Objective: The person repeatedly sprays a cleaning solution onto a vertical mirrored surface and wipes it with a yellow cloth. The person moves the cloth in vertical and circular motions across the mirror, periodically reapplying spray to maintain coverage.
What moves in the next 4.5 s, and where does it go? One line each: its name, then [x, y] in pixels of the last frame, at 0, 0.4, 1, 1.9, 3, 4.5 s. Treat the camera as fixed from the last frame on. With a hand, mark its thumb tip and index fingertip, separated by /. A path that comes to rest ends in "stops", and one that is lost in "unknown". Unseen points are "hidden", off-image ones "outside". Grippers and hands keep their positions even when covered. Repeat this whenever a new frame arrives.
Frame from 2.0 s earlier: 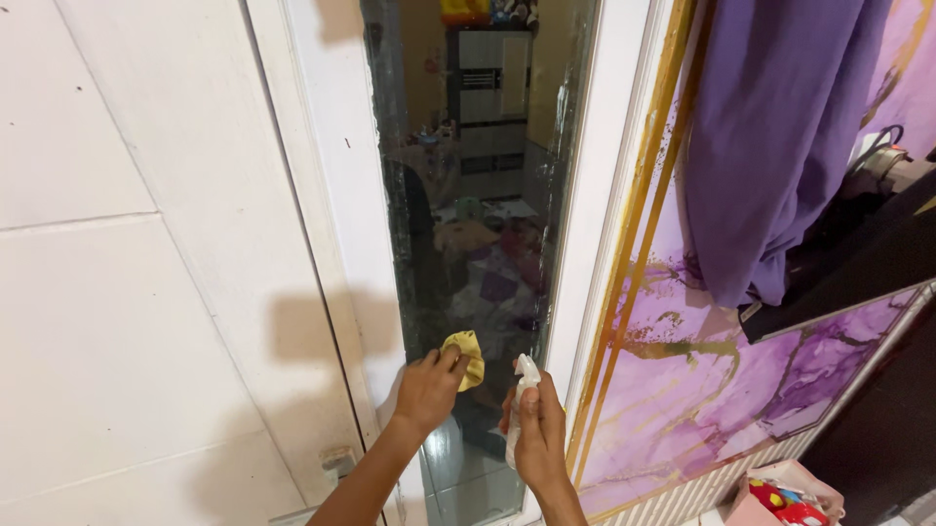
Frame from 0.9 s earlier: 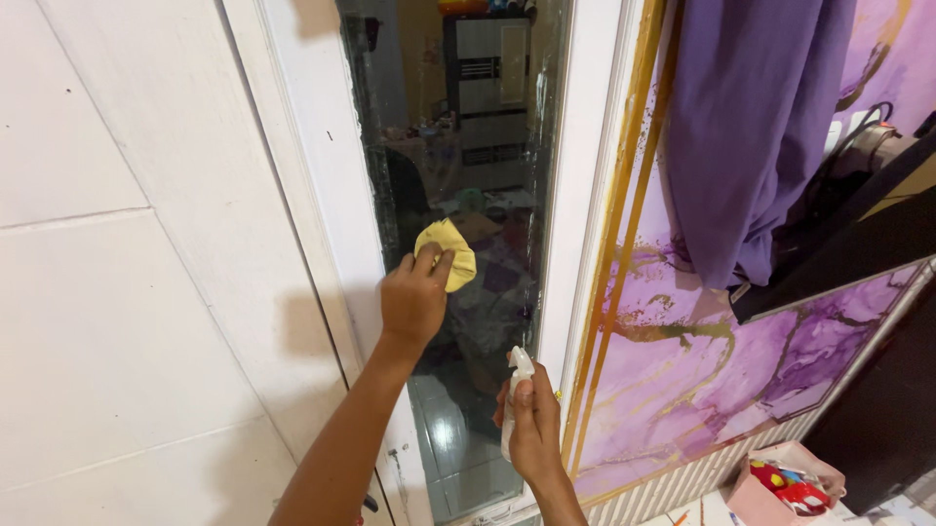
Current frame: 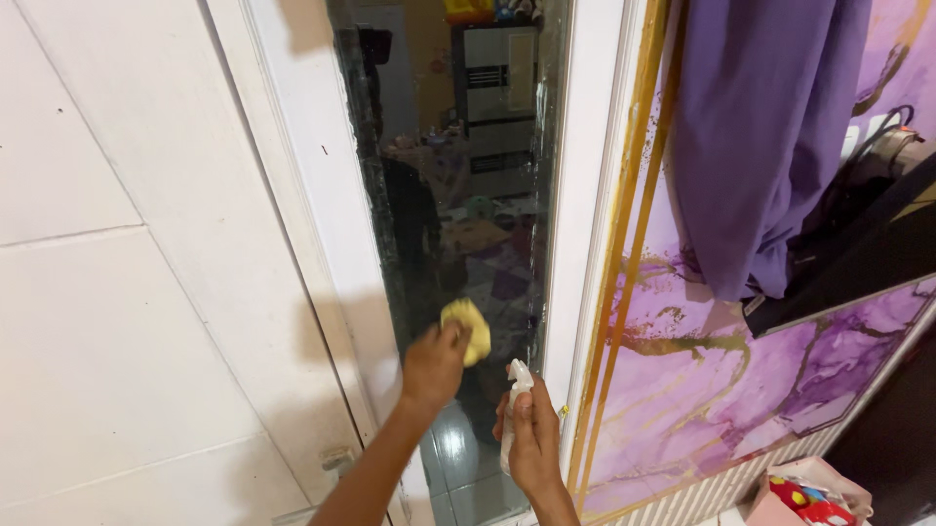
yellow cloth: [468, 330] [465, 274] [468, 296] [472, 262] [494, 343] [527, 313]
clear spray bottle: [513, 413] [515, 414] [525, 414] [536, 414] [550, 409] [597, 355]
left hand: [454, 349]/[468, 327] [457, 299]/[469, 278] [459, 312]/[470, 291] [463, 288]/[474, 261] [485, 362]/[495, 338] [524, 334]/[534, 306]
right hand: [525, 391]/[506, 369] [528, 393]/[510, 373] [534, 391]/[515, 369] [548, 393]/[529, 370] [561, 386]/[539, 366] [608, 334]/[576, 323]

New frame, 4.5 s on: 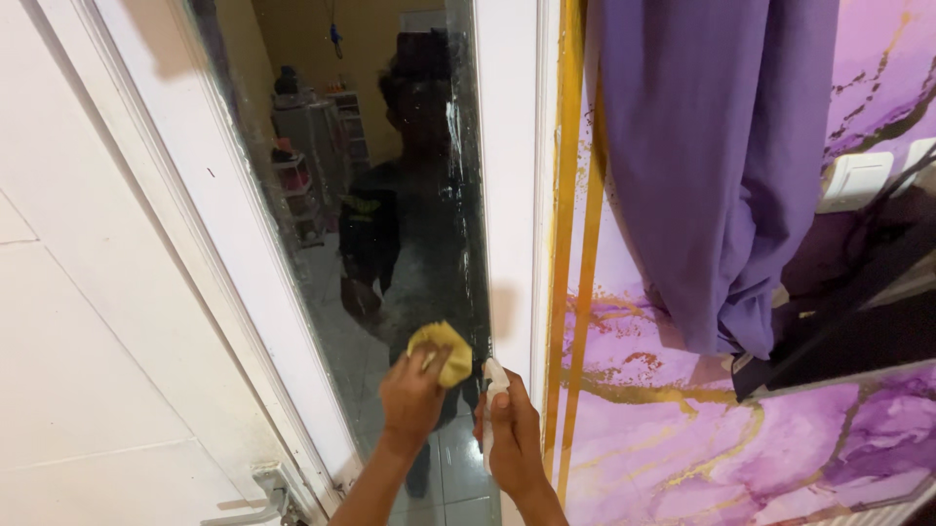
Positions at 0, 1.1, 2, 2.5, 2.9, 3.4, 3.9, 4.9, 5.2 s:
yellow cloth: [443, 352] [438, 309] [465, 317] [464, 295] [471, 350] [454, 292] [464, 292] [462, 311] [461, 322]
clear spray bottle: [491, 412] [511, 420] [508, 410] [507, 407] [519, 391] [520, 396] [523, 399] [533, 414] [533, 411]
left hand: [441, 373]/[448, 346] [434, 340]/[446, 303] [457, 347]/[469, 316] [454, 323]/[470, 293] [470, 376]/[479, 341] [450, 324]/[462, 286] [458, 319]/[469, 286] [458, 341]/[468, 303] [455, 351]/[467, 315]
right hand: [501, 392]/[482, 371] [515, 401]/[491, 381] [518, 393]/[492, 372] [513, 387]/[491, 370] [525, 372]/[502, 351] [525, 376]/[497, 362] [531, 379]/[502, 364] [538, 391]/[517, 369] [541, 388]/[514, 366]

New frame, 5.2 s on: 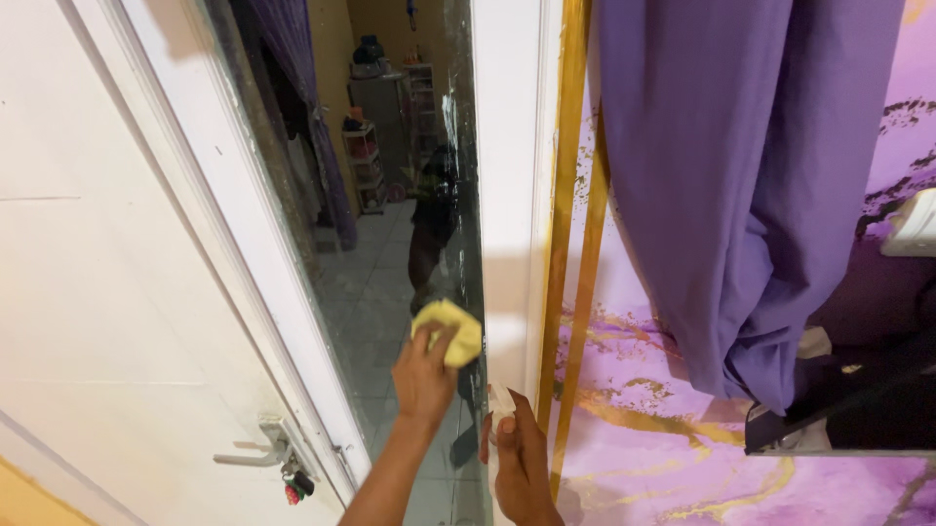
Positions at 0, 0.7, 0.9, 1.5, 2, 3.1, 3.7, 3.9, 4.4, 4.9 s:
yellow cloth: [450, 330] [457, 322] [452, 240] [461, 301] [467, 363] [463, 286] [459, 340] [441, 285] [459, 352] [456, 365]
clear spray bottle: [496, 438] [503, 444] [508, 447] [516, 439] [524, 439] [530, 448] [533, 448] [529, 446] [513, 435] [520, 436]
left hand: [441, 358]/[456, 324] [445, 352]/[463, 318] [445, 273]/[460, 236] [461, 330]/[469, 296] [464, 386]/[473, 352] [456, 316]/[470, 284] [463, 358]/[463, 331] [446, 321]/[446, 281] [465, 365]/[461, 345] [462, 382]/[457, 357]
right hand: [505, 418]/[491, 387] [512, 427]/[497, 393] [516, 426]/[501, 396] [525, 421]/[506, 389] [533, 419]/[510, 393] [541, 428]/[518, 401] [546, 427]/[522, 397] [540, 424]/[519, 394] [524, 413]/[502, 389] [531, 412]/[513, 390]

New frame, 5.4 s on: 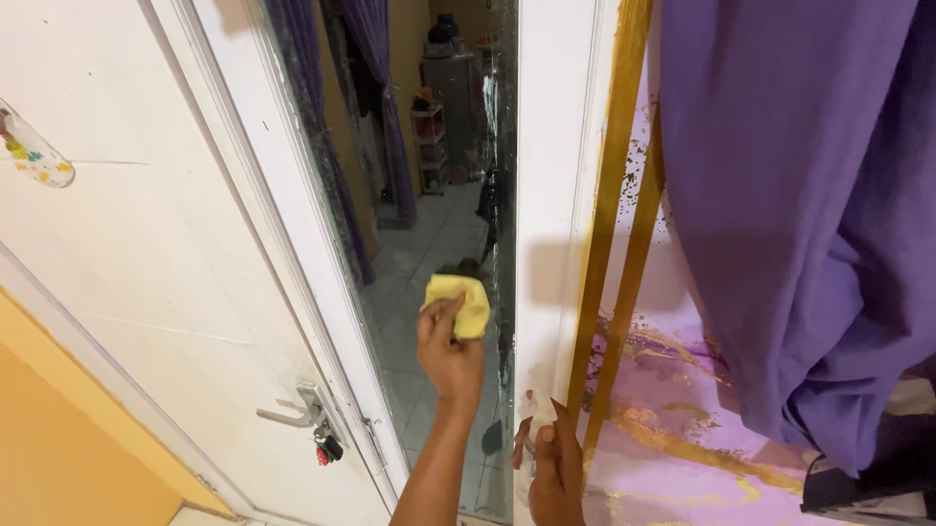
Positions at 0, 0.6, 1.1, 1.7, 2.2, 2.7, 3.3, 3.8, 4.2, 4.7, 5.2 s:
yellow cloth: [459, 302] [455, 294] [475, 367] [463, 362] [443, 285] [431, 300] [431, 311] [452, 343] [451, 260] [472, 325] [482, 353]
clear spray bottle: [534, 444] [529, 443] [525, 442] [523, 435] [512, 440] [509, 441] [492, 434] [487, 428] [489, 424] [494, 424] [521, 438]
left hand: [467, 321]/[461, 295] [464, 316]/[458, 290] [476, 381]/[476, 359] [468, 377]/[466, 351] [449, 308]/[445, 279] [438, 317]/[429, 298] [432, 335]/[433, 303] [457, 359]/[453, 334] [455, 290]/[454, 259] [475, 349]/[474, 321] [482, 376]/[482, 349]
right hand: [547, 424]/[530, 394] [542, 424]/[526, 397] [539, 420]/[524, 395] [534, 414]/[517, 388] [523, 418]/[506, 394] [521, 417]/[503, 396] [502, 414]/[487, 393] [497, 406]/[481, 387] [500, 401]/[483, 382] [508, 403]/[488, 382] [533, 414]/[516, 392]

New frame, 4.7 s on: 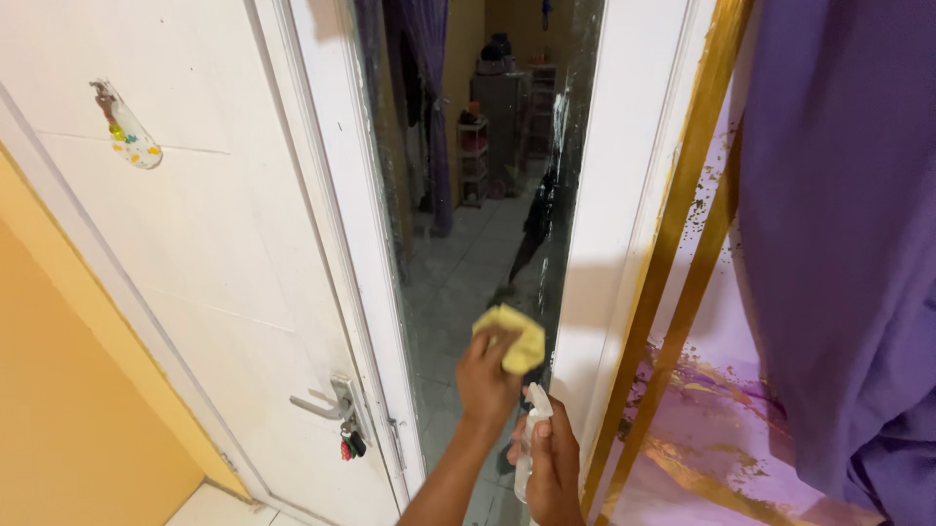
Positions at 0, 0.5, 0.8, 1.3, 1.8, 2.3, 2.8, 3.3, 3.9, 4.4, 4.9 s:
yellow cloth: [513, 336] [519, 365] [487, 404] [515, 378] [503, 382] [525, 386] [560, 259] [509, 346] [524, 238] [535, 214] [515, 307]
clear spray bottle: [529, 438] [555, 457] [537, 469] [513, 423] [498, 447] [474, 446] [452, 422] [460, 425] [439, 384] [447, 418] [450, 425]
left hand: [514, 360]/[517, 332] [516, 388]/[520, 361] [493, 408]/[488, 393] [508, 409]/[507, 374] [492, 398]/[502, 380] [474, 402]/[471, 379] [434, 377]/[454, 354] [440, 383]/[475, 371] [405, 343]/[450, 319] [421, 376]/[465, 360] [422, 379]/[471, 370]
right hand: [547, 419]/[526, 395] [571, 434]/[552, 408] [546, 444]/[532, 420] [504, 428]/[507, 400] [530, 413]/[539, 385] [531, 389]/[515, 380] [555, 281]/[557, 242] [523, 381]/[508, 339] [545, 272]/[521, 228] [546, 247]/[527, 214] [515, 305]/[505, 313]

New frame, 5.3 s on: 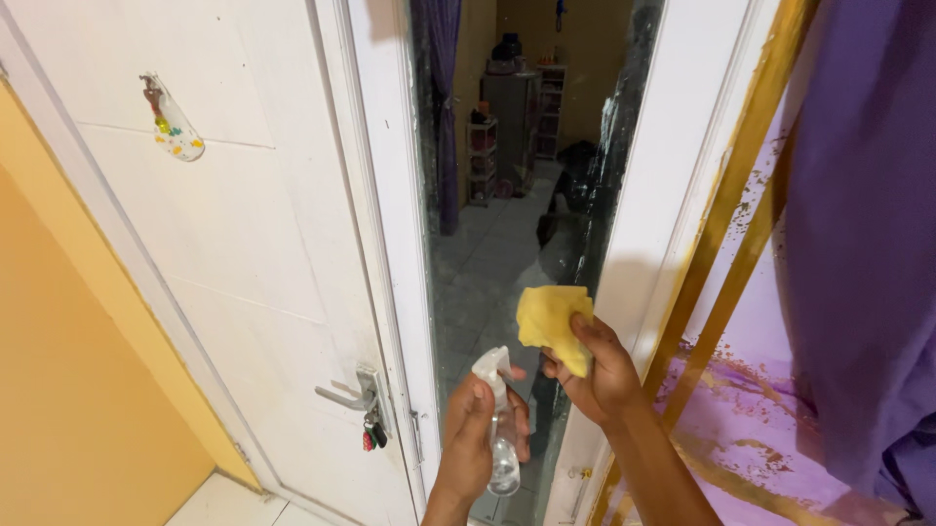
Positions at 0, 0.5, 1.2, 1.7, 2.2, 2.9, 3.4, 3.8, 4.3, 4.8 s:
yellow cloth: [554, 324] [541, 321] [542, 314] [531, 304] [539, 298] [593, 192] [553, 285] [551, 241] [580, 174] [570, 223]
clear spray bottle: [500, 427] [526, 443] [512, 423] [493, 381] [460, 353] [472, 399] [478, 402] [490, 406] [492, 408] [497, 403]
left hand: [474, 380]/[518, 378] [509, 391]/[543, 406] [499, 379]/[528, 397] [481, 344]/[517, 352] [440, 311]/[477, 320] [447, 358]/[485, 346] [450, 360]/[490, 348] [465, 361]/[503, 349] [466, 365]/[504, 350] [474, 362]/[510, 347]
right hand: [582, 319]/[555, 312] [562, 318]/[542, 315] [562, 312]/[545, 313] [549, 300]/[531, 301] [558, 293]/[538, 294] [583, 216]/[587, 199] [563, 310]/[543, 280] [552, 256]/[565, 265] [577, 205]/[569, 171] [581, 248]/[559, 218]

